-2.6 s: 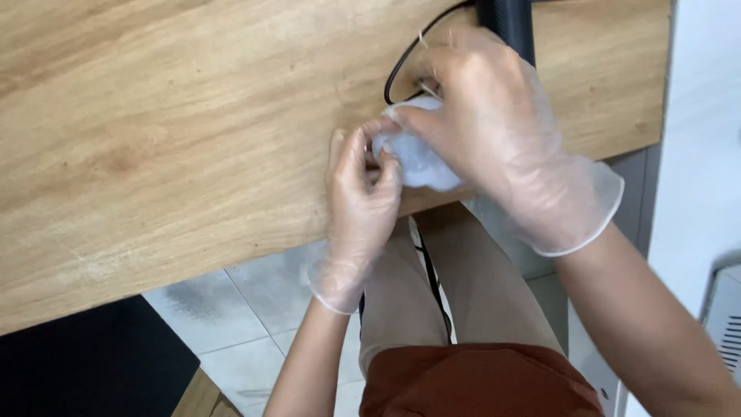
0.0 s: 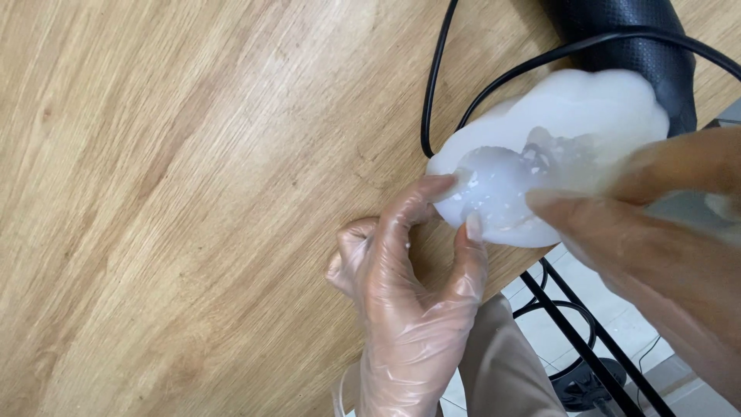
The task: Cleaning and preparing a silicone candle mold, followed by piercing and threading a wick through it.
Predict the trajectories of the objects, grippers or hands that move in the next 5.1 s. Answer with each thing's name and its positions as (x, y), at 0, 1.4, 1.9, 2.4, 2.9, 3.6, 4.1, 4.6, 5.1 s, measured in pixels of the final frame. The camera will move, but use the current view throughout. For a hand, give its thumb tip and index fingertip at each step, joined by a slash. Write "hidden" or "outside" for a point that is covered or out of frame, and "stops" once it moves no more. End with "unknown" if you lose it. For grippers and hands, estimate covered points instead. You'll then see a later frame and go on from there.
translucent white silicone mold: (544, 156) (492, 177) (477, 179) (474, 183) (513, 164) (557, 168) stops
white candle wick with metal tab: hidden hidden hidden (474, 211) (491, 200) (612, 296) (667, 367) outside outside
left hand: (486, 237)/(451, 190) (466, 248)/(432, 184) (470, 251)/(447, 184) (473, 248)/(449, 185) (477, 242)/(460, 181) (678, 340)/(643, 277) outside/(710, 364) outside outside/(646, 405)
right hand: (640, 269)/(620, 234) (502, 210)/(512, 192) (503, 211)/(513, 191) (497, 218)/(506, 194) (516, 208)/(511, 178) (628, 280)/(624, 258) (653, 355)/(649, 303) (640, 416)/(621, 357) outside/(590, 398)

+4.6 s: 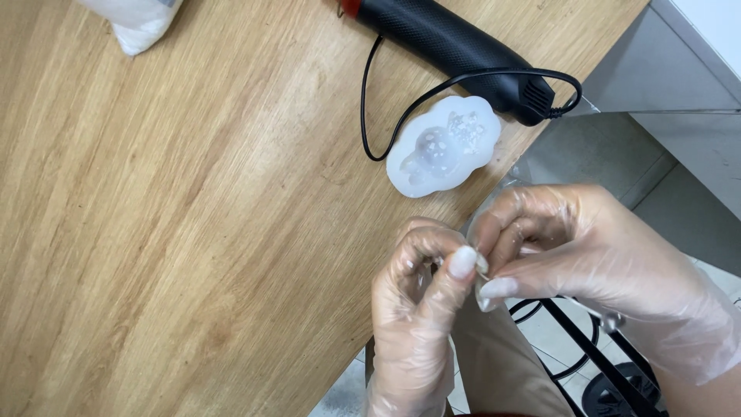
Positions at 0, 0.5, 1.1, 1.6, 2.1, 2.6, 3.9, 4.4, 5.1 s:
translucent white silicone mold: (443, 146) (443, 146) (443, 146) (439, 131) (432, 142) (430, 149) (425, 146) (423, 145) (417, 146)
white candle wick with metal tab: (486, 278) (541, 326) (464, 236) (429, 158) (421, 170) (413, 172) (408, 166) hidden hidden
left hand: (474, 257)/(473, 269) (467, 274)/(466, 256) (455, 232)/(465, 227) (410, 178)/(399, 153) (427, 184)/(400, 170) (411, 204)/(383, 176) (419, 194)/(392, 169) stops
right hand: (490, 283)/(484, 253) (484, 294)/(476, 287) (483, 252)/(476, 229) (447, 168)/(444, 148) (457, 182)/(439, 161) (448, 186)/(429, 161) (421, 180)/(420, 160) (441, 186)/(425, 165) (422, 181)/(416, 159)

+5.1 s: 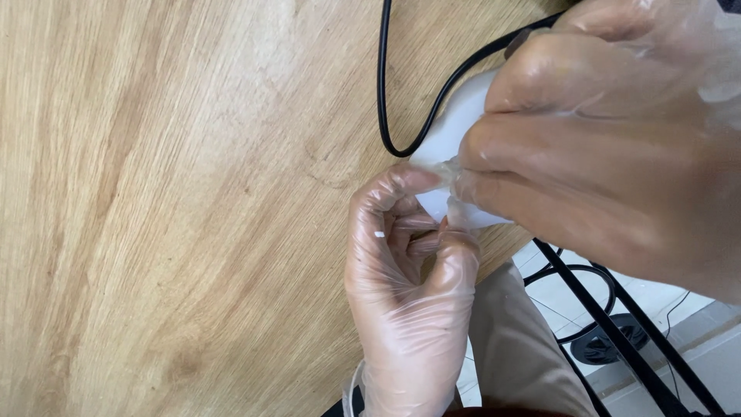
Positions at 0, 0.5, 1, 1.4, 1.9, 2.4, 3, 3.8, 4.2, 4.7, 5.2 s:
translucent white silicone mold: (461, 137) (454, 134) (489, 120) (489, 119) (487, 120) (490, 120) (491, 118) (526, 131) (475, 150) (416, 143) hidden
white candle wick with metal tab: hidden hidden (466, 190) hidden hidden hidden hidden outside outside outside hidden
left hand: (465, 231)/(419, 178) (470, 231)/(428, 176) (469, 218)/(429, 179) (465, 215)/(427, 180) (464, 219)/(427, 180) (467, 223)/(428, 179) (468, 220)/(428, 180) (487, 208)/(384, 159) (445, 176)/(401, 170) (384, 184)/(357, 170) unknown
right hand: (478, 220)/(469, 180) (486, 212)/(493, 177) (507, 215)/(483, 170) (528, 214)/(471, 159) (517, 223)/(490, 169) (519, 228)/(483, 170) (512, 215)/(499, 179) outside outside outside unknown

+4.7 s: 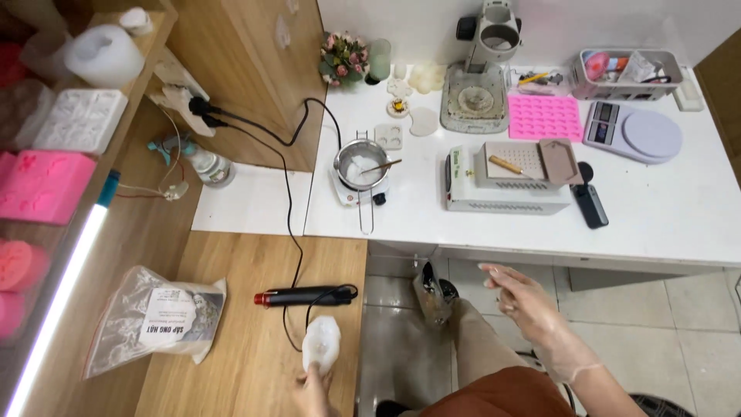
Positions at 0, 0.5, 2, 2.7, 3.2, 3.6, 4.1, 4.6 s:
translucent white silicone mold: (321, 344) hidden (423, 192) (446, 122) (402, 49) (339, 87) (308, 214) (279, 322)
white candle wick with metal tab: (486, 271) (533, 126) (562, 145) hidden hidden hidden hidden hidden
awl with wooden handle: (509, 166) (509, 166) (509, 166) (509, 168) (532, 31) (509, 2) (422, 141) (268, 254)
right hand: (495, 274)/(481, 271) (533, 109)/(522, 115) (572, 114)/(560, 116) (519, 168)/(513, 159) (501, 53)/(507, 51) (503, 8)/(488, 39) (411, 139)/(391, 159) (244, 308)/(265, 279)

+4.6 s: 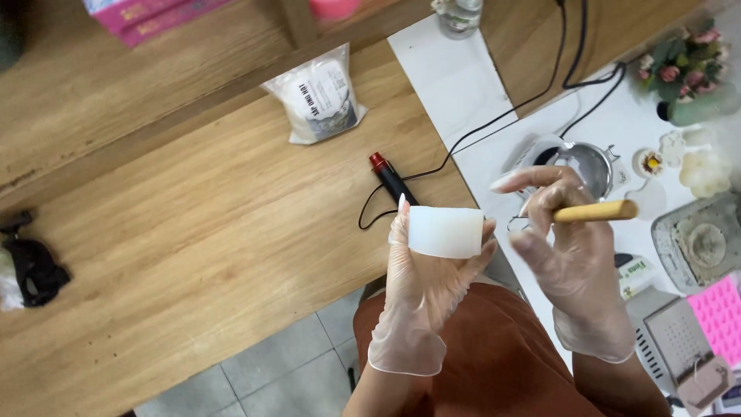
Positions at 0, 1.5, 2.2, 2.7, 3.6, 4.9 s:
translucent white silicone mold: (445, 231) (352, 238) (358, 236) (351, 238) (358, 235) (357, 239)
awl with wooden handle: (579, 213) (384, 223) (386, 223) (384, 228) (395, 251) (388, 257)
left hand: (394, 203)/(467, 212) (363, 250)/(344, 245) (369, 249)/(352, 239) (361, 251)/(349, 240) (374, 248)/(354, 234) (374, 257)/(351, 241)
right hand: (519, 236)/(537, 222) (369, 241)/(378, 242) (375, 240)/(383, 242) (383, 234)/(388, 244) (400, 253)/(399, 247) (380, 259)/(386, 261)

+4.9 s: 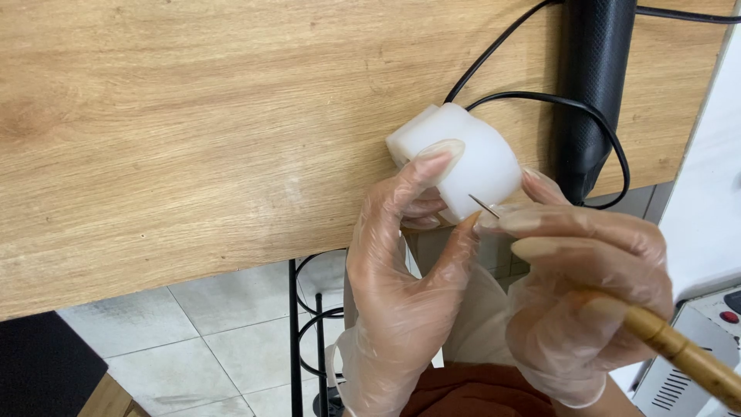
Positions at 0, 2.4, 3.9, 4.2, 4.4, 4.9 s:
translucent white silicone mold: (456, 159) (469, 157) (443, 177) (439, 174) stops
awl with wooden handle: (631, 319) (690, 256) hidden (620, 259) (603, 329) (599, 305)
left hand: (484, 227)/(444, 164) (521, 222)/(479, 159) (477, 249)/(420, 196) (469, 245)/(406, 189) (469, 244)/(396, 184) (472, 237)/(399, 178)
right hand: (610, 325)/(525, 257) (656, 349)/(589, 310) unknown

